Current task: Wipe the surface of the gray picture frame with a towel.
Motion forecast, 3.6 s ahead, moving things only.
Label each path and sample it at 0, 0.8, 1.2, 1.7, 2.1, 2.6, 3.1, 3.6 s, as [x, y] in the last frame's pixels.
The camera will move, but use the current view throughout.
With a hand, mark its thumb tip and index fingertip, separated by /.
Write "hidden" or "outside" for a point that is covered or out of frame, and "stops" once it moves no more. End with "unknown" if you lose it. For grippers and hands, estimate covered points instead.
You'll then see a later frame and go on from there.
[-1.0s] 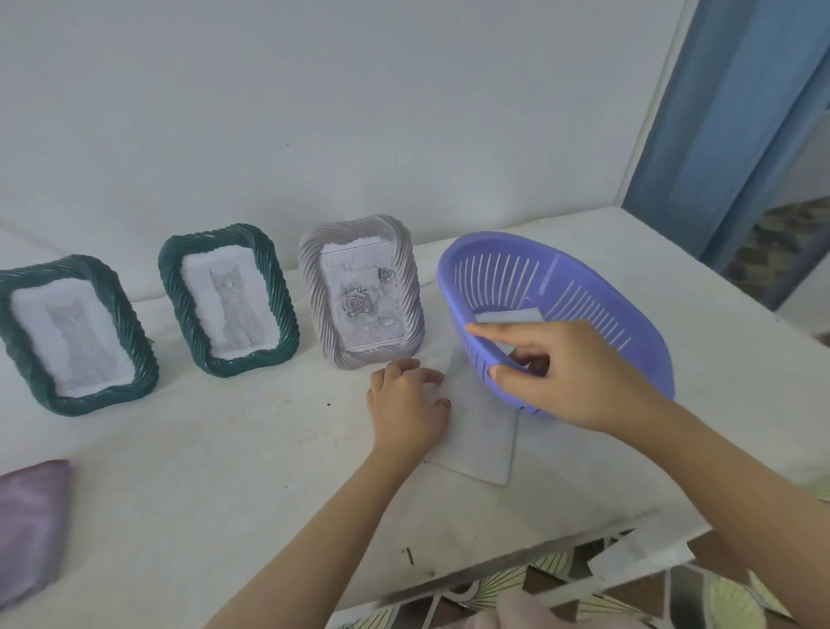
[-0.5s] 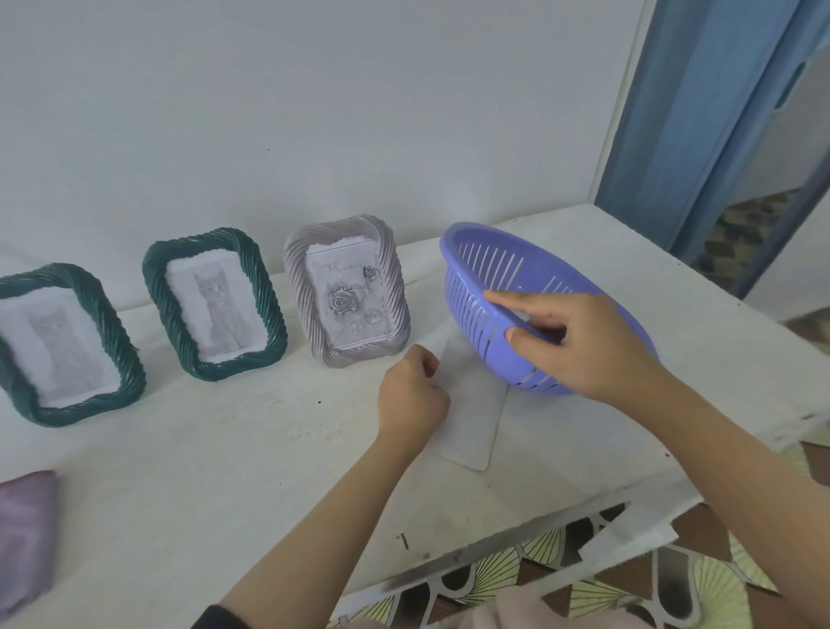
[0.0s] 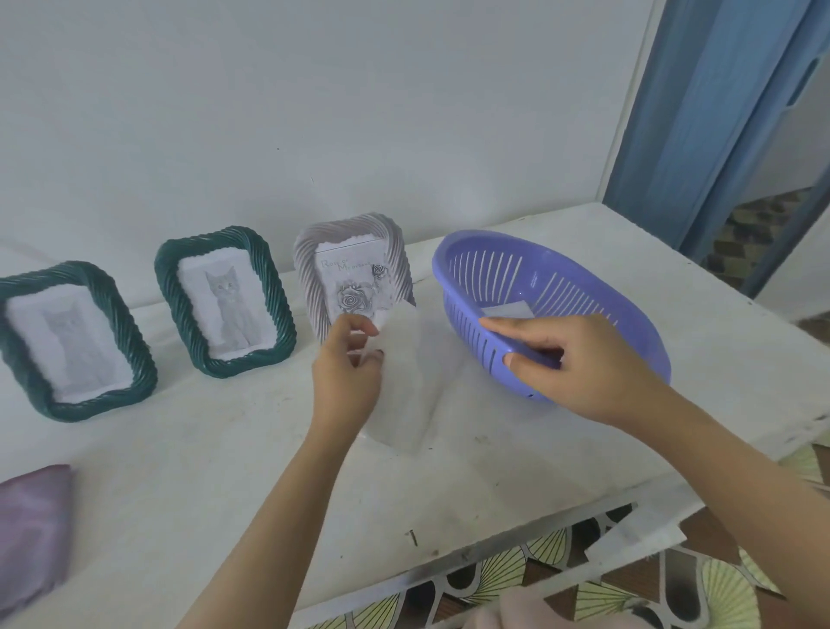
purple plastic basket: [551, 315] [536, 342] stops
stack of paper prints with white backs: [402, 379] [462, 292] [528, 341] [543, 291] [519, 353] [524, 357] [517, 358] [515, 357]
left hand: [371, 351]/[379, 333] [406, 280]/[412, 251] [455, 349]/[452, 308] [462, 359]/[453, 312] [460, 364]/[447, 308] [459, 366]/[446, 312] [460, 366]/[447, 313] [406, 307]/[394, 263]
right hand: [509, 354]/[481, 316] [492, 280]/[496, 251] [543, 314]/[521, 305] [556, 255]/[543, 231] [486, 330]/[477, 320] [502, 367]/[515, 327] [512, 364]/[509, 310] [501, 287]/[503, 263]

